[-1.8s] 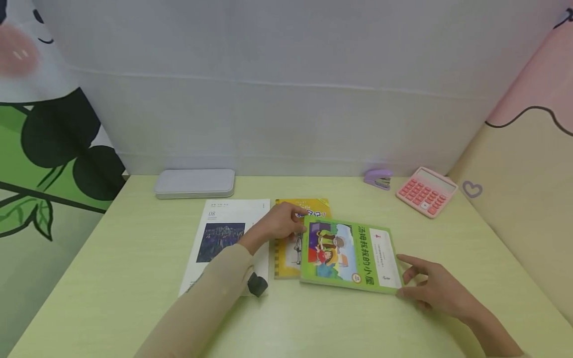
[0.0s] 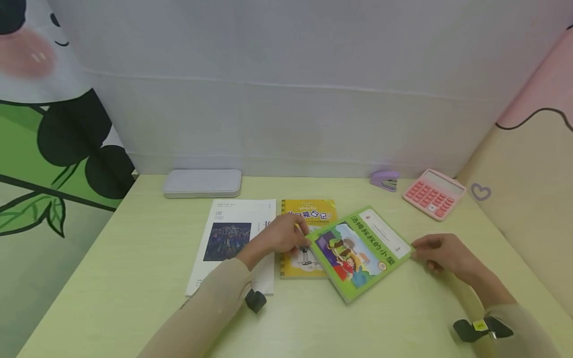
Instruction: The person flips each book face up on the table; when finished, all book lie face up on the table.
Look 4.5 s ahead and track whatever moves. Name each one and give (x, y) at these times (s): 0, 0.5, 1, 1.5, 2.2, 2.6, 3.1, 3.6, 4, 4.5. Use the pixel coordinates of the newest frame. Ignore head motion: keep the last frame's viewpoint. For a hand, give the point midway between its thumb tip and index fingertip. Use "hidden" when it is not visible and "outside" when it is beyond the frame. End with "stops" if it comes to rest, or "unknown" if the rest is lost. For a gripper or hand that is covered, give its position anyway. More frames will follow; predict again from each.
green illustrated book: (360, 253) (361, 251) (361, 250) (364, 249) (366, 248) (367, 248) (372, 245) (375, 244) stops
left hand: (301, 240) (301, 244) (303, 246) (307, 249) (314, 253) (318, 253) (328, 255) (333, 254) (337, 254) (341, 255)
right hand: (405, 250) (404, 247) (403, 243) (397, 241) (397, 237) (395, 236) (397, 233) (397, 232) (397, 229) (397, 228)

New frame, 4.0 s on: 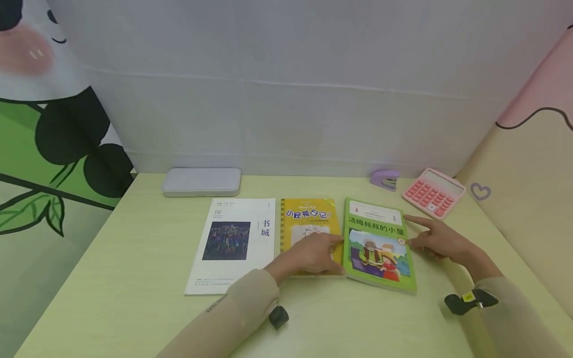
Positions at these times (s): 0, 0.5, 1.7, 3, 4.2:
left hand: (336, 254) (340, 255) (345, 264) stops

